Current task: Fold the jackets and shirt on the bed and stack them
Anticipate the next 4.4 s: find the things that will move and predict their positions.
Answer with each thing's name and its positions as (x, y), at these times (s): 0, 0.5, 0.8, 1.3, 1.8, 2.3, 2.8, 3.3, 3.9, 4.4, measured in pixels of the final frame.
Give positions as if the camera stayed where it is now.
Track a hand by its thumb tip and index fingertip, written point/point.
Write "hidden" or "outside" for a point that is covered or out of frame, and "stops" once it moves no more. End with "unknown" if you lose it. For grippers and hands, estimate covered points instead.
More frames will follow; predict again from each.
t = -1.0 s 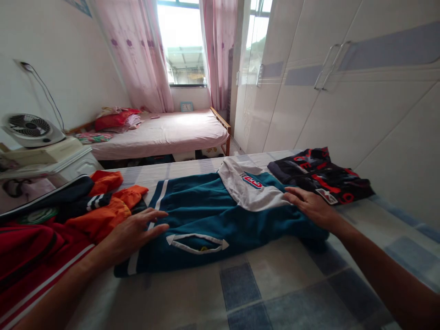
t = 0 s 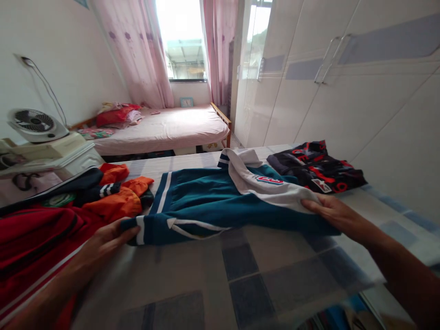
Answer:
teal jacket with grey sleeves: (221, 202) (225, 198) (226, 215) (226, 212) (229, 211) (233, 207) (235, 212) (236, 212) (236, 214) (228, 212)
left hand: (140, 227)/(141, 230) (134, 221)/(133, 199) (142, 245)/(145, 222) (179, 268)/(187, 237) (189, 209)/(192, 198) (225, 159)/(227, 154) (176, 183)/(178, 178) (160, 247)/(169, 244) (176, 242)/(184, 222) (171, 181)/(177, 171)
right hand: (301, 203)/(298, 209) (327, 182)/(322, 176) (311, 203)/(308, 191) (261, 201)/(258, 203) (260, 208)/(254, 194) (261, 208)/(254, 193) (277, 197)/(276, 182) (296, 221)/(288, 219) (262, 227)/(254, 211) (252, 154)/(252, 149)

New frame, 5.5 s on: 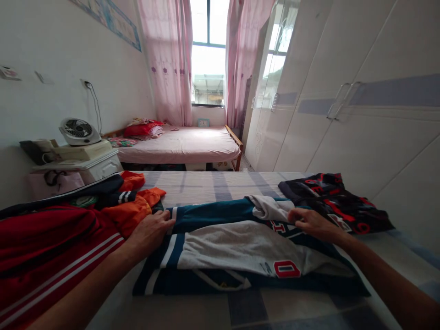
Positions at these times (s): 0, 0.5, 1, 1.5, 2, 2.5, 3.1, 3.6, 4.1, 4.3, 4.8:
left hand: (164, 222)/(175, 225) (213, 228)/(212, 213) (211, 227)/(211, 212) (211, 224)/(210, 210) (245, 208)/(248, 210) unknown
right hand: (299, 222)/(292, 221) (253, 198)/(256, 199) (292, 181)/(286, 176) (298, 217)/(283, 200) (292, 220)/(281, 208) (291, 218)/(282, 206) (284, 199)/(281, 203) (276, 205)/(274, 206) (278, 203)/(276, 205) (279, 201)/(277, 204) (281, 201)/(279, 203)

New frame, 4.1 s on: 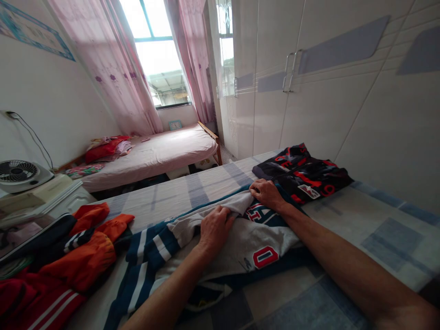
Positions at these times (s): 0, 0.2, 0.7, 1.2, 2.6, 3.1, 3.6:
teal jacket with grey sleeves: (227, 246) (228, 248) (227, 247) (220, 247) (232, 240) (181, 256) (165, 272)
left hand: (232, 217)/(229, 219) (229, 216)/(230, 220) (229, 242)/(234, 235) (162, 252)/(177, 239) (226, 240)/(223, 225) (175, 251)/(189, 241) outside
right hand: (251, 190)/(251, 192) (252, 188)/(251, 190) (254, 187)/(254, 189) (254, 186)/(253, 188) (285, 210)/(281, 210) (170, 195)/(179, 196) (187, 200)/(195, 195)

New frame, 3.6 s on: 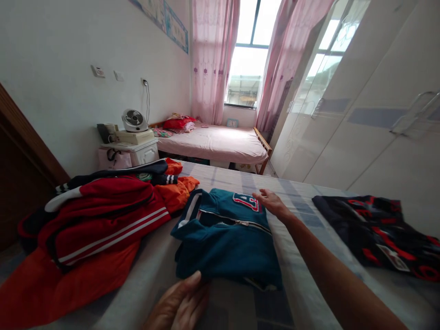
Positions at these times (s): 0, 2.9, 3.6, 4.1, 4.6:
teal jacket with grey sleeves: (228, 237) hidden (333, 210) stops
red jacket with navy sleeves: (107, 213) (107, 213) (107, 213) (119, 206) (179, 229)
left hand: (196, 278)/(195, 270) (213, 207)/(214, 206) (173, 189)/(177, 182) (86, 183)/(99, 176) (240, 290)/(240, 281)

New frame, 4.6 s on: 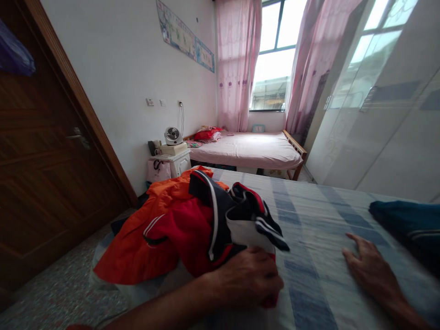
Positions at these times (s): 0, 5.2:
red jacket with navy sleeves: (213, 229) (278, 271)
left hand: (277, 292)/(277, 284) (203, 233)/(203, 230)
right hand: (346, 244)/(347, 235) outside

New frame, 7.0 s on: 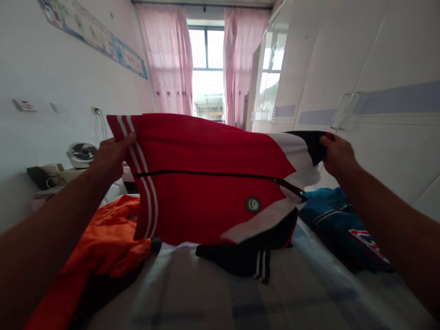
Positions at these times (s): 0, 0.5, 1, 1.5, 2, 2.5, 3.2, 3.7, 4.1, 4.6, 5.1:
red jacket with navy sleeves: (210, 179) (226, 266) (229, 273) (224, 274) (221, 275) (225, 278) (236, 264) (228, 281) (219, 279) (226, 280) (232, 283)
left hand: (142, 138)/(137, 142) (139, 293)/(137, 291) (129, 306)/(130, 290) (161, 249)/(159, 235) (141, 234)/(144, 227) (196, 273)/(200, 250) (257, 199)/(254, 195) (209, 247)/(212, 222) (256, 294)/(254, 252) (221, 255)/(225, 244) (140, 284)/(136, 281)

